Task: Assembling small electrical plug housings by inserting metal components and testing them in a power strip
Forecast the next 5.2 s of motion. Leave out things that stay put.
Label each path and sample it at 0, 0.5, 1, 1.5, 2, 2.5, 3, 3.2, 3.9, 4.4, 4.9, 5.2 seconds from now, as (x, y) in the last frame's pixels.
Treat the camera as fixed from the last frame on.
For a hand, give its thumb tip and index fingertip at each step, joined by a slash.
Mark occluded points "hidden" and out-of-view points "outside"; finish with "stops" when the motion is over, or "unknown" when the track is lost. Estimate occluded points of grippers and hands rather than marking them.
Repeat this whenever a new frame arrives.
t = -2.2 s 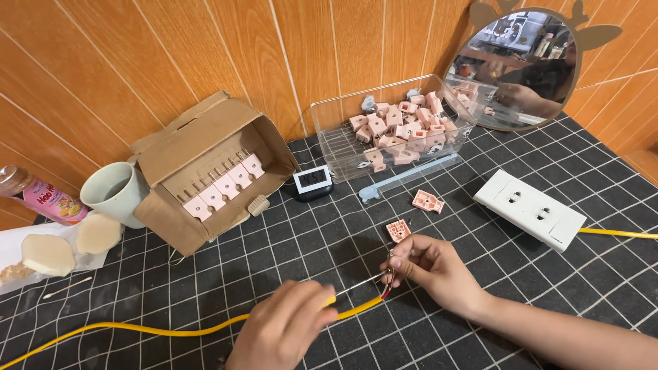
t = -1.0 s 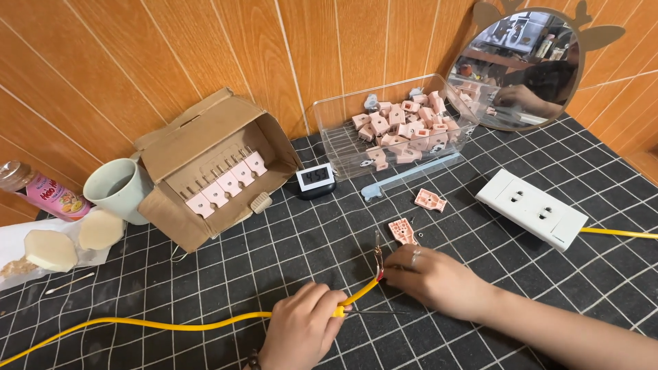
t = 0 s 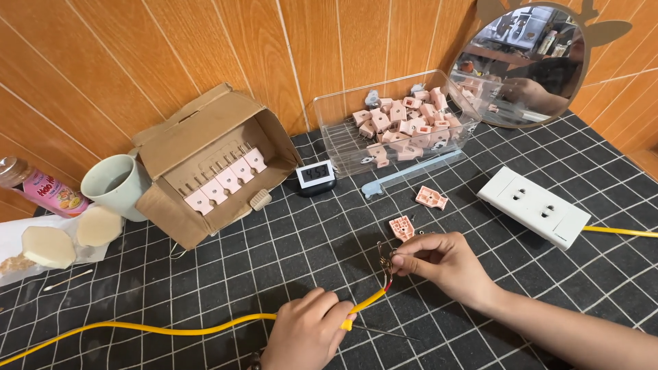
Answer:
yellow and blue screwdriver: (347, 325) (348, 328) (340, 321) (334, 305) (327, 289) (331, 291) (337, 292) (346, 287) (307, 260) stops
pink plug housing base half: (402, 228) (402, 228) (402, 228) (402, 228) (402, 228) (402, 228) (402, 228) (402, 228) (402, 228) (402, 237) (398, 252) (394, 259)
left hand: (347, 315)/(347, 312) (347, 317)/(346, 313) (342, 315)/(343, 312) (345, 313)/(336, 286) (323, 291)/(330, 282) (326, 301)/(329, 280) (332, 302)/(331, 288) (331, 298)/(336, 283) (346, 302)/(350, 293) (349, 304)/(351, 293) (347, 304)/(360, 287) (351, 304)/(359, 287)
right hand: (396, 264)/(390, 259) (395, 262)/(390, 264) (397, 257)/(388, 258) (397, 264)/(391, 258) (397, 267)/(392, 263) (395, 269)/(389, 266) (395, 270)/(389, 267) (395, 267)/(388, 263) (407, 240)/(401, 222) (401, 248)/(399, 222) (395, 267)/(377, 250) (391, 277)/(374, 252)

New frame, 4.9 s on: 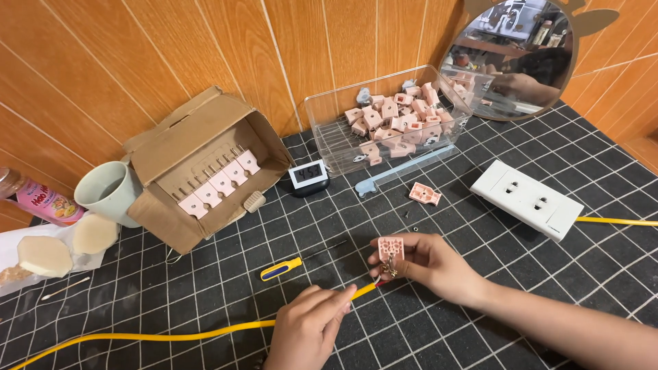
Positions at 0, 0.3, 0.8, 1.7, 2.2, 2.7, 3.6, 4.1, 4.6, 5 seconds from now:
yellow cable with metal prongs: (214, 333) (217, 337) (222, 345) (221, 346) (229, 343) (227, 345) (356, 338) (313, 348) (221, 353) (216, 349)
pink plug housing base half: (391, 250) (387, 257) (387, 262) (383, 275) (388, 280) (385, 286) (384, 290) (384, 288) stops
pink plug housing cover half: (425, 193) (425, 193) (425, 193) (425, 193) (425, 193) (425, 193) (434, 196) (372, 233) (345, 251) (319, 239)
left hand: (342, 303)/(355, 285) (347, 303)/(353, 285) (349, 306)/(354, 287) (361, 292)/(363, 268) (379, 265)/(383, 257) (379, 265)/(381, 261) (422, 192)/(439, 184) (370, 232)/(365, 232) (352, 278)/(348, 260) (339, 278)/(335, 248)
right hand: (389, 264)/(371, 248) (385, 274)/(367, 250) (381, 270)/(367, 262) (378, 267)/(360, 275) (382, 264)/(366, 280) (378, 279)/(365, 291) (377, 287)/(369, 297) (377, 283)/(366, 291) (376, 280)/(363, 288) (376, 276)/(364, 284)

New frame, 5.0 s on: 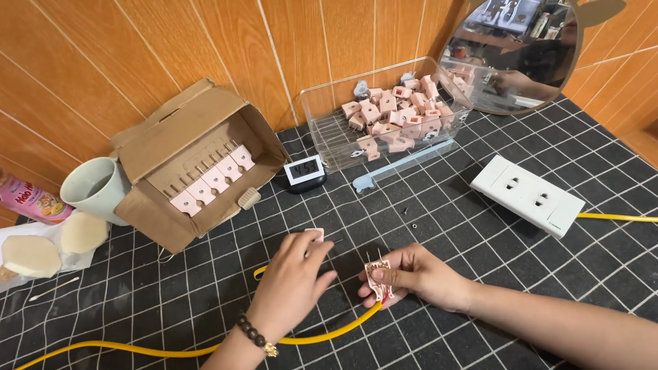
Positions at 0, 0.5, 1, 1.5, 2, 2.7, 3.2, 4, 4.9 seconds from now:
yellow cable with metal prongs: (208, 350) (190, 354) (215, 345) (215, 341) (211, 343) (212, 345) (197, 368) (206, 359) (343, 345)
pink plug housing base half: (379, 281) (379, 280) (388, 283) (387, 278) (379, 279) (377, 303) (376, 352) (375, 305) (387, 360)
pink plug housing cover half: (315, 235) (320, 240) (379, 283) (377, 276) (378, 279) (377, 295) (372, 347) (372, 302) (389, 359)
left hand: (335, 275)/(331, 245) (326, 265)/(326, 230) (381, 306)/(384, 281) (379, 298)/(382, 273) (378, 298)/(369, 265) (365, 295)/(377, 281) (373, 343)/(385, 327) (378, 313)/(379, 279) (408, 249)/(399, 255)
right hand: (373, 274)/(361, 281) (372, 276)/(360, 282) (373, 285)/(363, 289) (379, 292)/(363, 285) (370, 300)/(360, 289) (370, 321)/(363, 307) outside/(373, 354) (366, 323)/(374, 320) (393, 362)/(364, 339)

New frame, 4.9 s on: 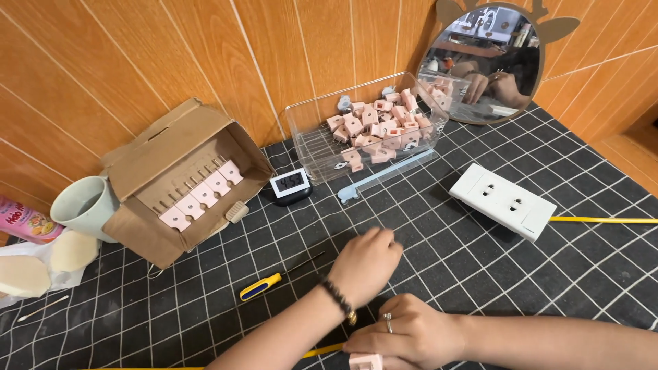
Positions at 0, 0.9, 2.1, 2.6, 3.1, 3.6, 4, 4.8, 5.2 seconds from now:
yellow and blue screwdriver: (273, 279) (273, 279) (273, 279) (273, 279) (273, 279) (273, 279) (281, 284) (297, 295) (310, 303)
yellow cable with metal prongs: (324, 350) (190, 351) (190, 356) (185, 355) (186, 361) (185, 362) (172, 364) (165, 359) (188, 353)
pink plug housing base half: (366, 363) (357, 274) (347, 295) (325, 279) (345, 298) (342, 293) (359, 276) (357, 263) (357, 265)
pink plug housing cover half: (363, 360) (356, 276) (344, 288) (320, 272) (341, 288) (338, 283) (358, 278) (357, 265) (357, 267)
left hand: (392, 256)/(384, 262) (331, 289)/(331, 289) (346, 306)/(336, 254) (322, 281)/(311, 244) (343, 303)/(335, 263) (340, 297)/(332, 257) (304, 292)/(302, 257) (291, 310)/(293, 295) (314, 311)/(299, 308)
right hand: (370, 364)/(345, 344) (353, 299)/(339, 275) (350, 320)/(338, 258) (347, 306)/(346, 294) (353, 283)/(350, 289) (355, 294)/(344, 298) (359, 299)/(354, 281) (358, 281)/(361, 274) (357, 281)/(363, 277)

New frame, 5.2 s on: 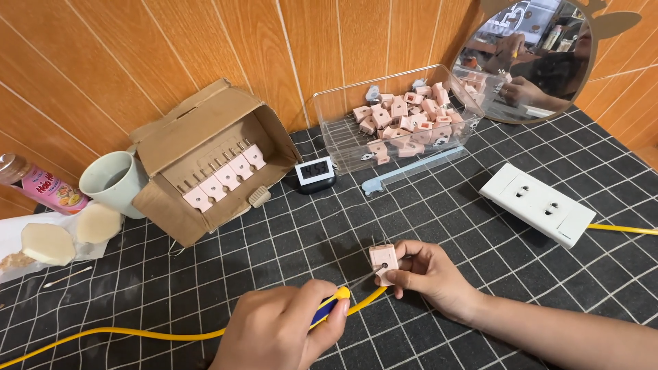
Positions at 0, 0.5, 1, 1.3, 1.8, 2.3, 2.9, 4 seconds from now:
yellow and blue screwdriver: (339, 295) (352, 304) (355, 296) (351, 298) (354, 286) (351, 288) (333, 289) (351, 283)
left hand: (346, 303)/(331, 299) (369, 320)/(359, 292) (359, 315)/(355, 290) (370, 316)/(347, 272) (350, 300)/(353, 298) (346, 300)/(345, 290) (354, 298)/(328, 287) (346, 302)/(342, 294)
right hand: (384, 276)/(389, 273) (380, 279)/(387, 275) (380, 278)/(387, 274) (381, 278)/(386, 272) (380, 278)/(386, 273) (380, 278)/(384, 272) (379, 279)/(374, 272) (379, 274)/(370, 262)

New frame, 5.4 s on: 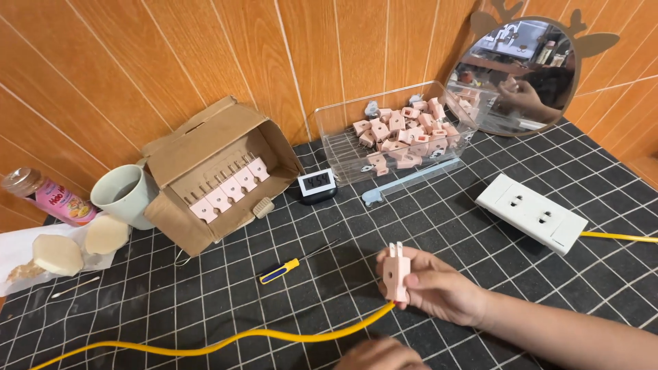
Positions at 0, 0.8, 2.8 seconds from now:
yellow cable with metal prongs: (226, 342) (215, 365) (232, 332)
pink plug housing base half: (401, 279) (367, 305) (352, 293)
pink plug housing cover half: (392, 279) (361, 302) (347, 295)
white power strip: (532, 213) (525, 212) (368, 287)
left hand: outside/(425, 363) (367, 318)/(367, 291) (49, 259)/(50, 265)
right hand: (404, 284)/(377, 259) (524, 242)/(552, 195) (389, 321)/(366, 260)

